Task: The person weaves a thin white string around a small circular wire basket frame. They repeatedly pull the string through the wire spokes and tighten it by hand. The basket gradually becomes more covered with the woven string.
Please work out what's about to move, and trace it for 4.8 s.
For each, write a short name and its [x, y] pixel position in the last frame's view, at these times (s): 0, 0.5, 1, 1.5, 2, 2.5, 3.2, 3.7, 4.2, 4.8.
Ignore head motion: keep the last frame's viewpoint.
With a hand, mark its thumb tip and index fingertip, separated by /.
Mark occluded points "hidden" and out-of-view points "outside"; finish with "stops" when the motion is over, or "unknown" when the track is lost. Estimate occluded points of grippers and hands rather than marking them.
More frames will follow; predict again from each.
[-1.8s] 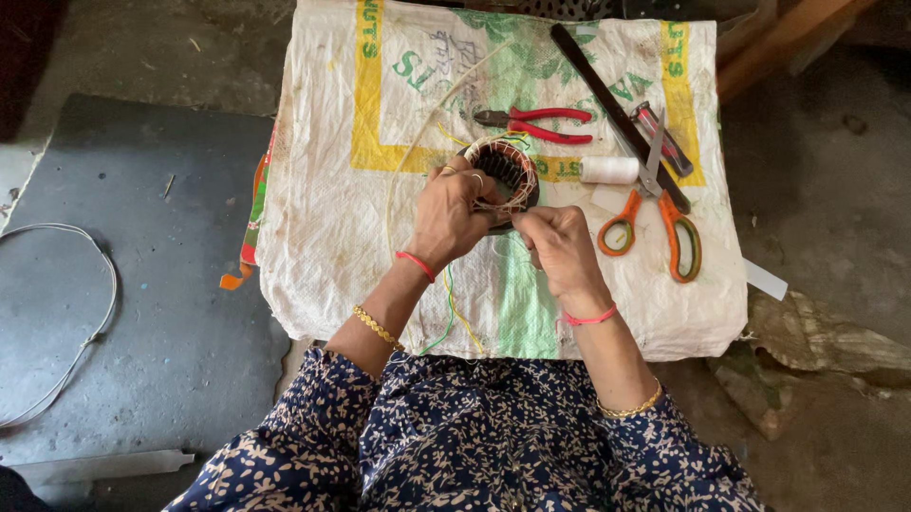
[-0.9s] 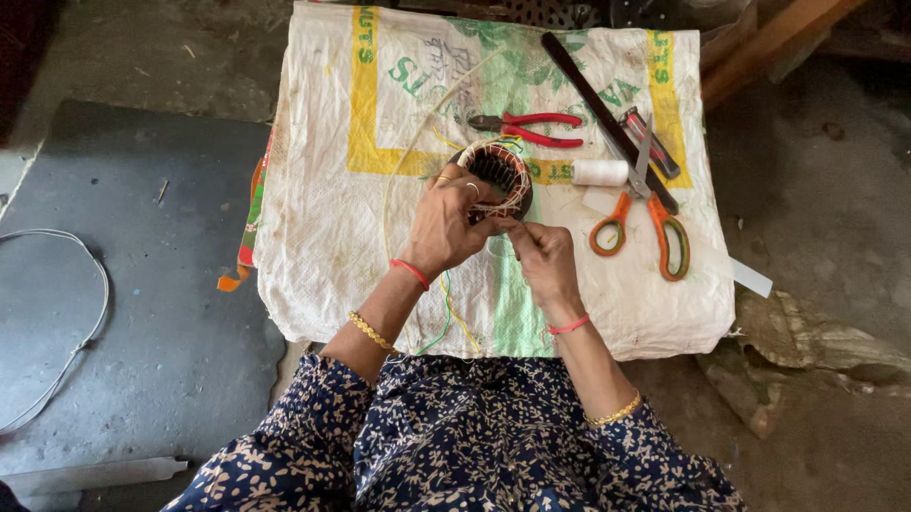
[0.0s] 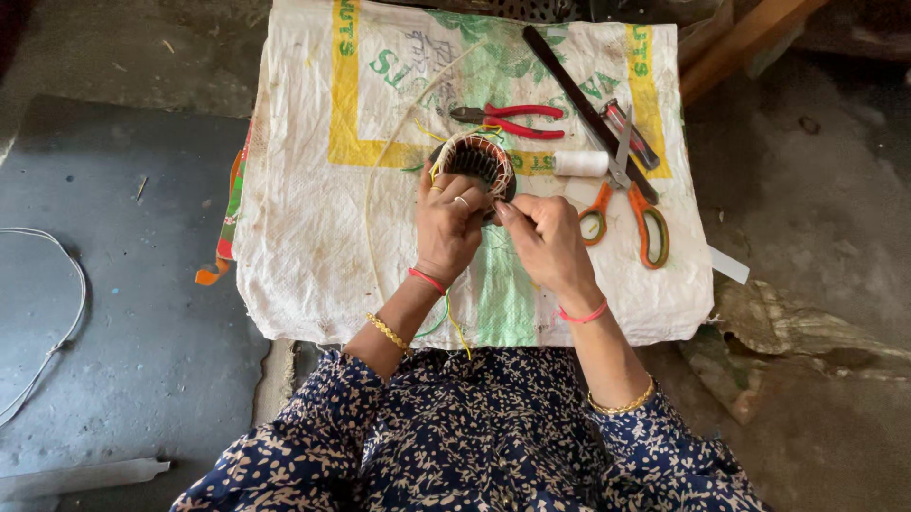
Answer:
thin white string: [495, 203] [542, 196] [510, 262] [523, 220] [504, 214] [502, 212] [484, 212] [483, 210] [532, 176] [490, 211]
right hand: [500, 204]/[509, 227] [584, 190]/[584, 182] [513, 275]/[516, 267] [544, 222]/[548, 228] [518, 217]/[525, 225] [510, 211]/[517, 216] [499, 209]/[498, 160] [498, 211]/[483, 197] [614, 179]/[622, 131] [504, 255]/[518, 199]

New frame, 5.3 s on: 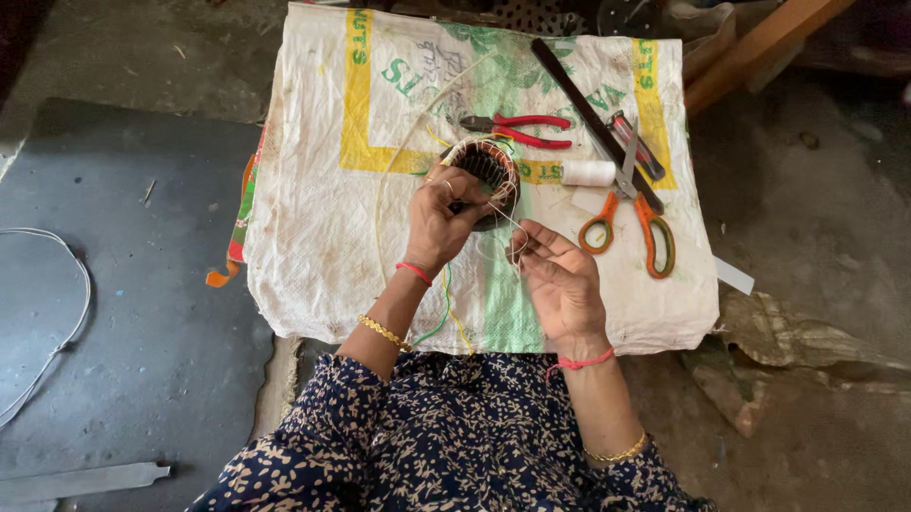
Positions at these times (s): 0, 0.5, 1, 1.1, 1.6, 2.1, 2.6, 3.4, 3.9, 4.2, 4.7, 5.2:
thin white string: [512, 228] [519, 229] [548, 233] [574, 246] [507, 208] [514, 204] [508, 212] [506, 208] [506, 218] [505, 202] stops
right hand: [532, 262]/[524, 225] [528, 272]/[530, 228] [626, 249]/[615, 244] [690, 267]/[672, 266] [594, 230]/[615, 207] [530, 205]/[527, 224] [521, 222]/[516, 234] [553, 181]/[539, 206] [533, 191]/[525, 211] [515, 198]/[511, 206] [507, 211]/[514, 223] [505, 209]/[512, 236]

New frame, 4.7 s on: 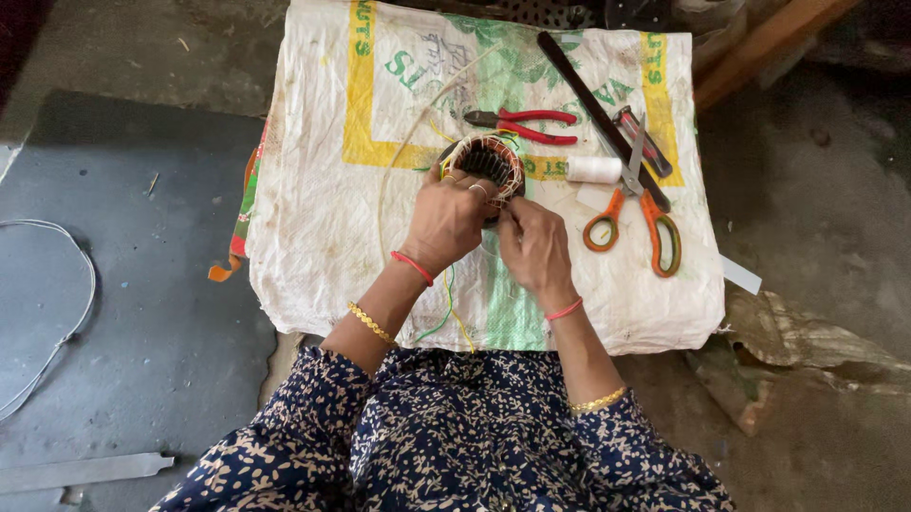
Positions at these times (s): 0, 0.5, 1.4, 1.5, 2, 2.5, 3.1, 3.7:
thin white string: [500, 205] [498, 206] [507, 211] [509, 210] [511, 214] [508, 209] [505, 204] [542, 203]
right hand: [505, 211]/[512, 223] [504, 209]/[511, 237] [516, 212]/[521, 238] [517, 209]/[522, 234] [513, 215]/[517, 240] [518, 210]/[528, 234] [510, 210]/[512, 235] [570, 199]/[560, 198]

